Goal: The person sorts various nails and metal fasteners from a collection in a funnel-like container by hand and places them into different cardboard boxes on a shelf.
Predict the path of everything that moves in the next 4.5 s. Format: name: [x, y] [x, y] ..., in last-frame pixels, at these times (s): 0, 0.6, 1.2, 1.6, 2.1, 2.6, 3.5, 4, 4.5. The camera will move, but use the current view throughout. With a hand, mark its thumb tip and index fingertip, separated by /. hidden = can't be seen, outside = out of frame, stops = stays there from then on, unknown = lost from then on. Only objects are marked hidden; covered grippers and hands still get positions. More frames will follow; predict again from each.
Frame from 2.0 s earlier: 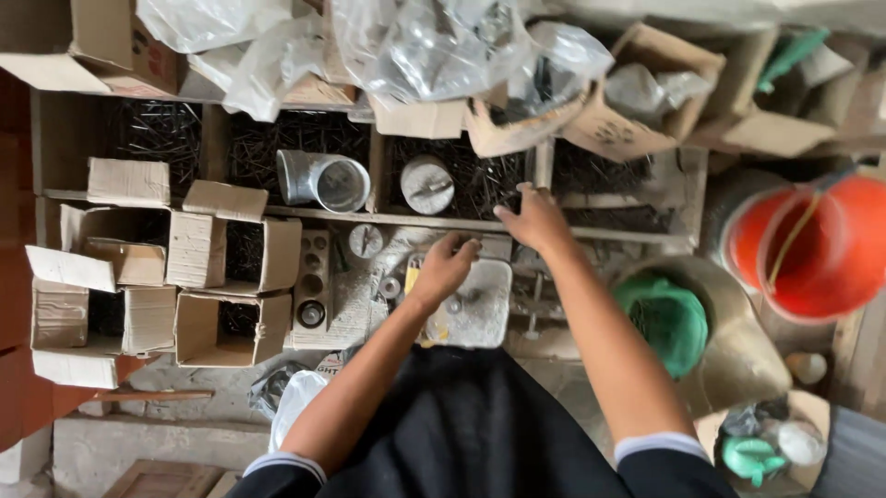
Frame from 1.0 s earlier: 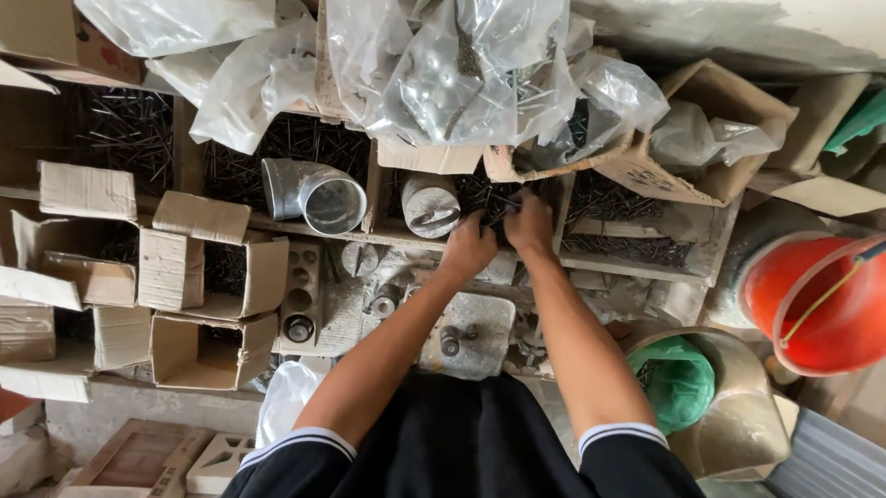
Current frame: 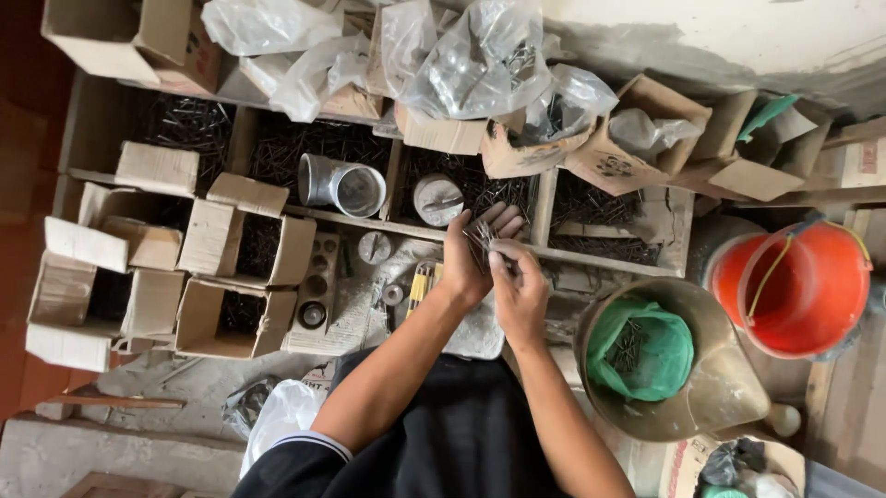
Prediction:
first handful of nails: [485, 238] [504, 278] [603, 335] [632, 351] hidden hidden hidden hidden hidden
left hand: [470, 211]/[503, 204] [478, 235]/[534, 235] [613, 300]/[631, 302] [624, 329]/[617, 335] [690, 317]/[685, 304] [587, 271]/[610, 247] [479, 197]/[470, 206] [481, 207]/[466, 212] [477, 232]/[471, 232]
right hand: [494, 252]/[492, 245] [547, 311]/[542, 291] [650, 377]/[638, 348] [663, 362]/[648, 347] outside/[885, 399] outside [496, 208]/[519, 192] [479, 241]/[485, 218] [487, 206]/[517, 206]

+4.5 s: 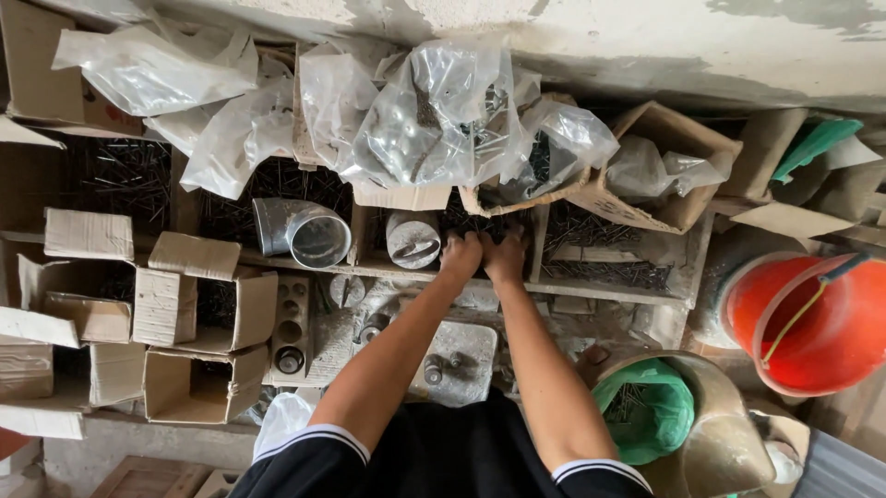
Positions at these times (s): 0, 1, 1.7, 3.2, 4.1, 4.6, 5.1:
second handful of nails: hidden [484, 233] [476, 223] [474, 238] [489, 271] [648, 413] [647, 418]
left hand: [474, 244]/[468, 242] [472, 229]/[474, 229] [475, 219]/[478, 227] [457, 226]/[480, 208] [467, 261]/[494, 237] [640, 392]/[665, 375] [654, 397]/[661, 405]
right hand: [481, 229]/[517, 222] [478, 238]/[485, 229] [465, 225]/[478, 212] [473, 245]/[476, 225] [491, 260]/[490, 238] [659, 433]/[660, 398] [650, 413]/[650, 397]

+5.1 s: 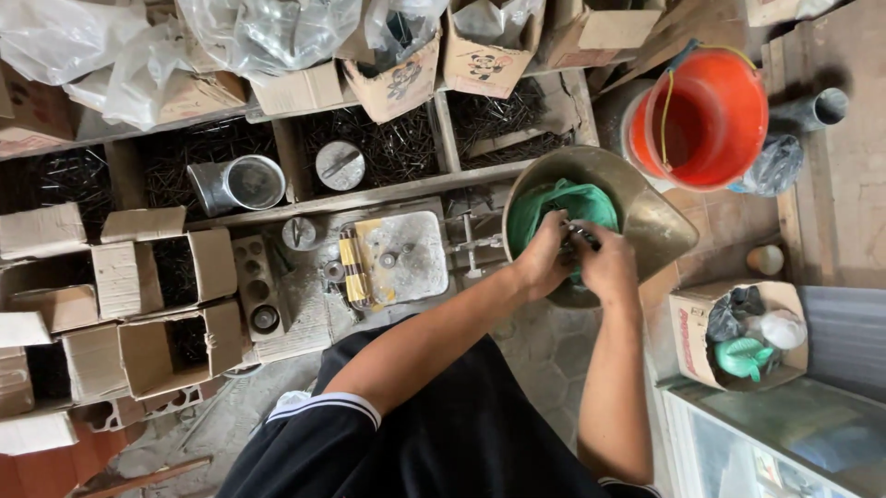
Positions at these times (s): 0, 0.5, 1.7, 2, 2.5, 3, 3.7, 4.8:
second handful of nails: [576, 238] [574, 231] [613, 218] [644, 209] hidden hidden hidden hidden
left hand: [569, 213]/[585, 226] [560, 187]/[572, 210] [572, 159]/[580, 192] [506, 152]/[532, 165] [364, 153]/[380, 163] [393, 150]/[388, 145] [401, 142]/[381, 136] [398, 131]/[400, 151]
right hand: [575, 231]/[572, 221] [584, 224]/[583, 218] [631, 208]/[628, 200] [634, 205]/[638, 197] [408, 159]/[412, 147] [383, 153]/[407, 137] [397, 182]/[412, 165] [389, 153]/[408, 147]

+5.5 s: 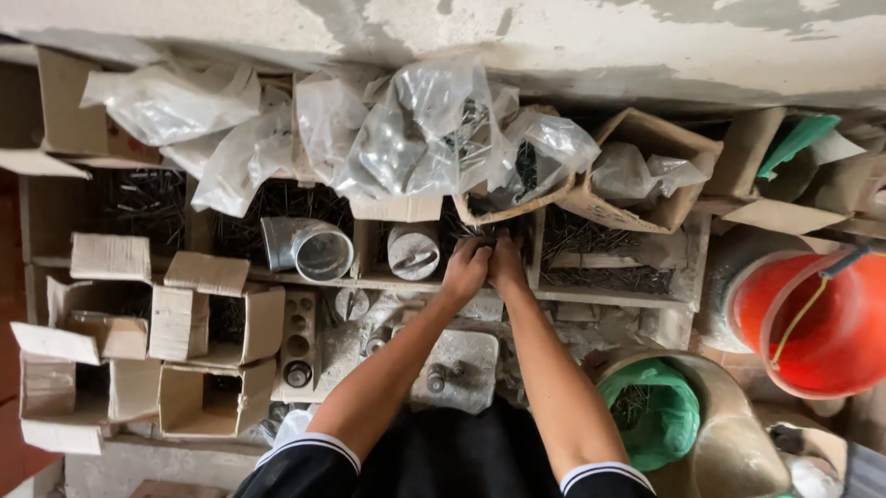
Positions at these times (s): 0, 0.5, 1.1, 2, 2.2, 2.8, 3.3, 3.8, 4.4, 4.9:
third handful of nails: [483, 241] [480, 245] [526, 263] [559, 421] [604, 431] [663, 447] [647, 425] hidden hidden hidden
left hand: [490, 245]/[492, 242] [470, 257]/[476, 245] [449, 280]/[467, 266] [538, 357]/[584, 358] [586, 368]/[608, 367] [645, 409]/[655, 398] [638, 404]/[654, 412] outside/[735, 476] outside/[692, 436] [643, 455]/[676, 444]
right hand: [504, 227]/[497, 236] [478, 254]/[487, 237] [531, 275]/[538, 265] [558, 454]/[561, 431] [644, 471]/[620, 426] [706, 450]/[678, 424] [682, 439]/[660, 412] outside/[735, 479] outside/[731, 463] [765, 475]/[773, 447]

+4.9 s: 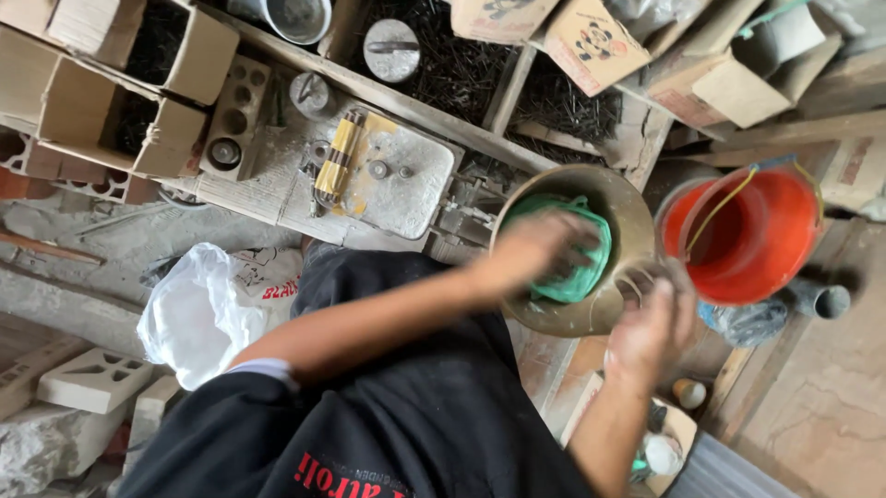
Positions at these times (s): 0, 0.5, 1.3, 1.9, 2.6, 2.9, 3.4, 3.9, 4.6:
small pinch of nails: [637, 284] [579, 256] [606, 229] [562, 267] [590, 251] [568, 257] [627, 173] [550, 258] [591, 84]
left hand: [569, 218]/[598, 227] [287, 171]/[300, 163] [256, 121]/[280, 123] [286, 112]/[309, 112] [365, 144]/[380, 149] [473, 200]/[473, 194] [485, 259]/[488, 248] [537, 252]/[543, 243] [532, 249]/[525, 251]
right hand: [662, 281]/[675, 263] [577, 256]/[574, 247] [602, 216]/[600, 205] [556, 268]/[562, 266] [580, 245]/[581, 247] [559, 259]/[571, 261] [623, 149]/[625, 144] [552, 253]/[560, 255] [608, 104]/[608, 90]

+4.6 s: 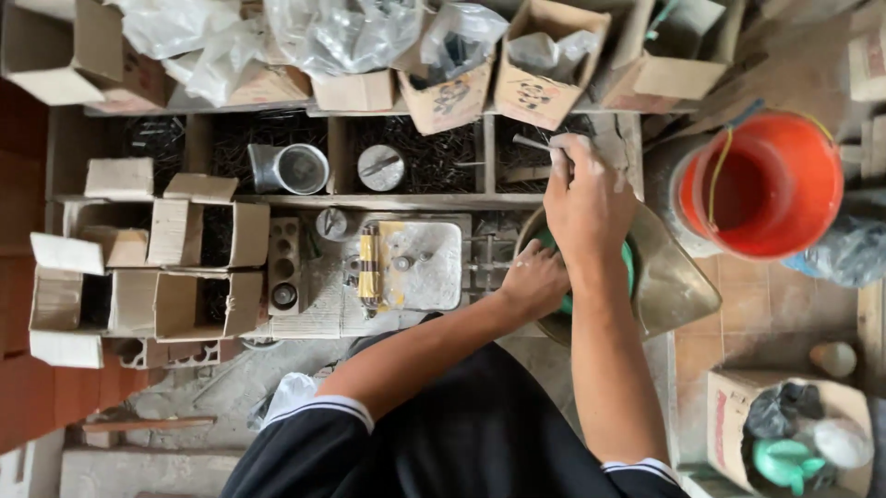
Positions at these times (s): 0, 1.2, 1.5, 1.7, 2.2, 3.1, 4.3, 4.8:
small pinch of nails: [540, 145] hidden hidden [587, 278] [589, 278] [641, 265] [696, 227] hidden
left hand: [564, 280]/[559, 284] [576, 254]/[573, 243] [550, 271]/[550, 265] [546, 273]/[547, 267] [557, 276]/[555, 279] [572, 291]/[573, 280] [505, 210]/[519, 197] [414, 134]/[386, 110]
right hand: [560, 154]/[556, 143] [562, 275]/[594, 255] [583, 290]/[587, 260] [580, 283]/[586, 275] [585, 285]/[590, 271] [641, 257]/[649, 253] [715, 230]/[732, 218] [595, 129]/[611, 111]

